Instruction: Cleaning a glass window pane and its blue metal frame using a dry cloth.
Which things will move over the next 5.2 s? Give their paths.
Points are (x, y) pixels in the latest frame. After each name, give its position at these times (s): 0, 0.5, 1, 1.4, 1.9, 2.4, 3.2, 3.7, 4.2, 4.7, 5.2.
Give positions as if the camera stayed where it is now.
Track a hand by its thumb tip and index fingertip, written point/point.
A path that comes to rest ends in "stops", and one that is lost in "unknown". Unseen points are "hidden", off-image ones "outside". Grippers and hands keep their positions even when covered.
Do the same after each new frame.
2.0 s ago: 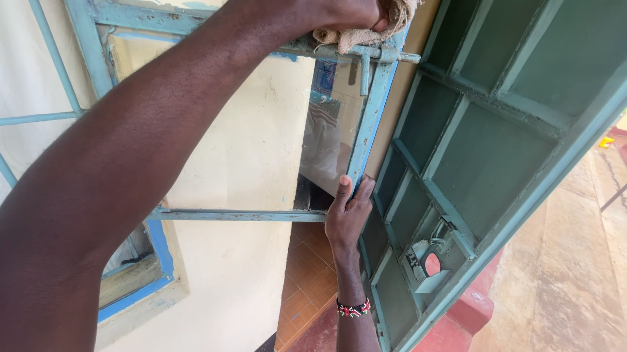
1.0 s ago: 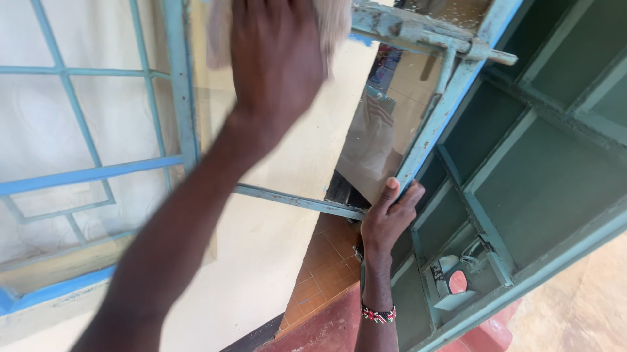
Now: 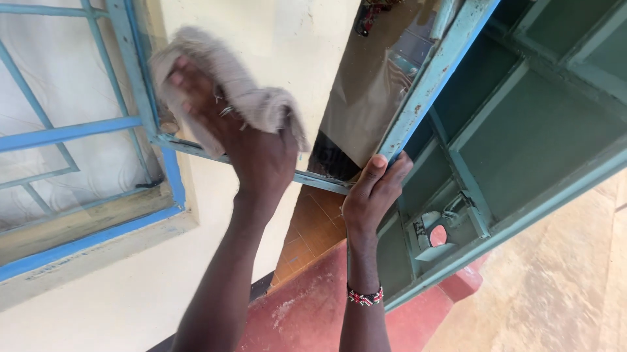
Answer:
beige cleaning cloth: (227, 90) (314, 111) (353, 105) (330, 192) (358, 233) (280, 135) (280, 99) (207, 121) (194, 78) (292, 57) (236, 73)
blue-framed glass window sash: (289, 73) (274, 100) (279, 101) (280, 108) (265, 114) (274, 108) (263, 107) (259, 92) (266, 96) (269, 97) (278, 94)
left hand: (284, 106)/(200, 70) (312, 138)/(324, 76) (377, 147)/(389, 83) (341, 224)/(346, 187) (323, 261)/(332, 206) (267, 173)/(283, 153) (273, 174)/(280, 163) (268, 177)/(270, 165) (267, 177)/(283, 170) stops
right hand: (380, 159)/(388, 151) (374, 171)/(390, 159) (374, 170)/(390, 155) (376, 178)/(393, 157) (381, 226)/(380, 209) (257, 159)/(231, 134) (276, 121)/(242, 81) (219, 151)/(161, 134) (198, 114)/(139, 104) (217, 73)/(221, 46) (188, 102)/(165, 45)

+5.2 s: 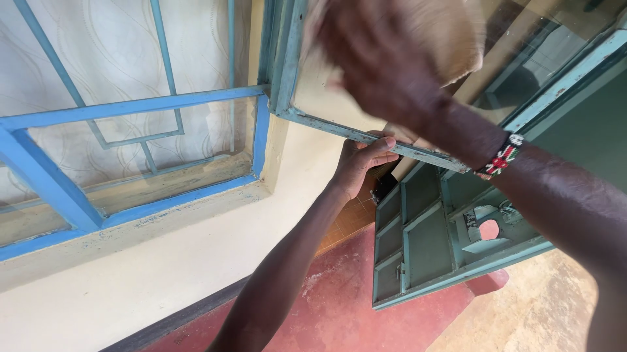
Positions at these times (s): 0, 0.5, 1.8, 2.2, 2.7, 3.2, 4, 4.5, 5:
beige cleaning cloth: (407, 39) (365, 93) (472, 77) (436, 161) (422, 224) (371, 214) (353, 230) (348, 231) (357, 233)
blue-framed glass window sash: (426, 64) (432, 46) (437, 79) (417, 91) (480, 147) stops
left hand: (388, 142)/(393, 139) (387, 145)/(391, 140) (383, 148)/(395, 139) (372, 140)/(386, 146) (371, 226)/(391, 211) (339, 196)/(343, 210) (345, 190)/(347, 192) (321, 180)/(307, 206) (363, 222)/(359, 215)
right hand: (342, 64)/(347, 5) (361, 127)/(329, 102) (432, 100)/(441, 73) (424, 184)/(445, 158) (492, 220)/(446, 196) (405, 218)/(405, 197) (407, 224)/(409, 217) (399, 226)/(388, 216) (378, 240)/(368, 234)

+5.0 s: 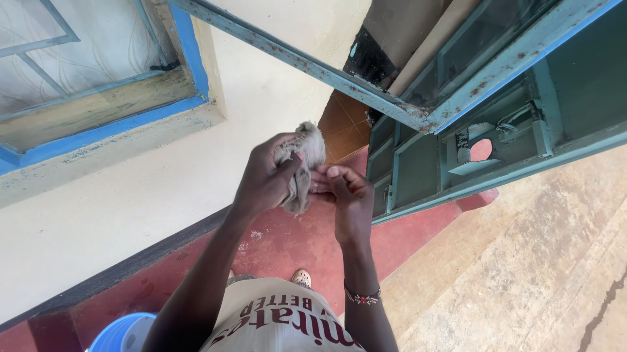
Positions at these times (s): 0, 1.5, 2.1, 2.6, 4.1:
beige cleaning cloth: (302, 164) (266, 150) (58, 74) (91, 66) outside
blue-framed glass window sash: (407, 44) outside hidden hidden hidden
left hand: (304, 152)/(305, 143) (215, 198)/outside unknown
right hand: (328, 172)/(319, 165) (289, 147)/(256, 140) (111, 67)/(80, 20) (121, 89)/(102, 50) unknown

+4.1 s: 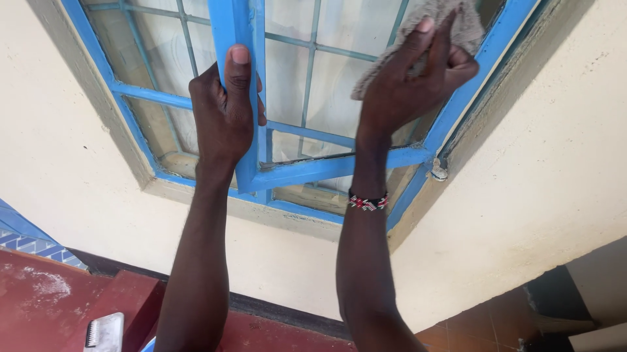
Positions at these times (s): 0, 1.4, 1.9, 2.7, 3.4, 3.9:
beige cleaning cloth: (426, 41) (330, 57) (322, 56) (431, 109) (431, 131) (462, 90)
blue-framed glass window sash: (348, 73) (360, 94) (366, 89) (357, 98) (363, 110) (361, 108)
left hand: (236, 60)/(256, 95) (270, 75)/(276, 94) (277, 84)/(276, 104) (272, 81)/(271, 108) (275, 97)/(275, 109) (277, 96)/(274, 101)
right hand: (422, 32)/(453, 12) (324, 79)/(313, 55) (294, 86)/(299, 43) (400, 121)/(430, 102) (408, 138)/(443, 122) (448, 100)/(473, 90)

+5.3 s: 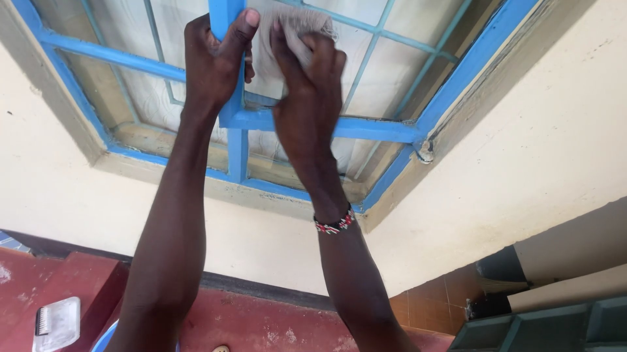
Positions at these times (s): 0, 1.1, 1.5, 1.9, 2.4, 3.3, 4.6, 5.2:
beige cleaning cloth: (292, 49) (353, 61) (408, 49) (325, 43) (358, 33) (335, 78) (301, 69) (325, 5)
blue-framed glass window sash: (353, 54) (357, 33) (352, 21) (353, 32) (349, 30) (349, 11) (332, 42) (332, 38)
left hand: (251, 13)/(249, 48) (244, 21)/(242, 60) (235, 12)/(231, 61) (230, 10)/(230, 57) (236, 10)/(235, 56) (237, 31)/(239, 65) (226, 32)/(232, 68) (225, 20)/(227, 60)
right hand: (296, 94)/(271, 27) (336, 97)/(343, 54) (361, 80)/(398, 32) (289, 84)/(308, 29) (318, 64)/(337, 19) (308, 106)/(314, 67) (284, 95)/(288, 61) (303, 40)/outside

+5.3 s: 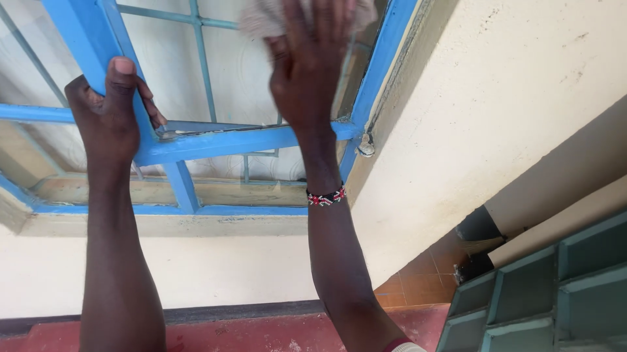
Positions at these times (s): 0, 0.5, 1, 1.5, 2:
beige cleaning cloth: (309, 16) (371, 38) (353, 95) (260, 142) (263, 155)
blue-framed glass window sash: (250, 59) (256, 56) (254, 75) (258, 79) (260, 94)
left hand: (124, 67)/(143, 101) (134, 73)/(152, 100) (134, 84)/(150, 102) (131, 81)/(151, 100) (132, 80)/(139, 87)
right hand: (275, 36)/outside (364, 62)/(392, 19) (338, 107)/(367, 86) (251, 165)/(271, 135) (259, 176)/(268, 142)

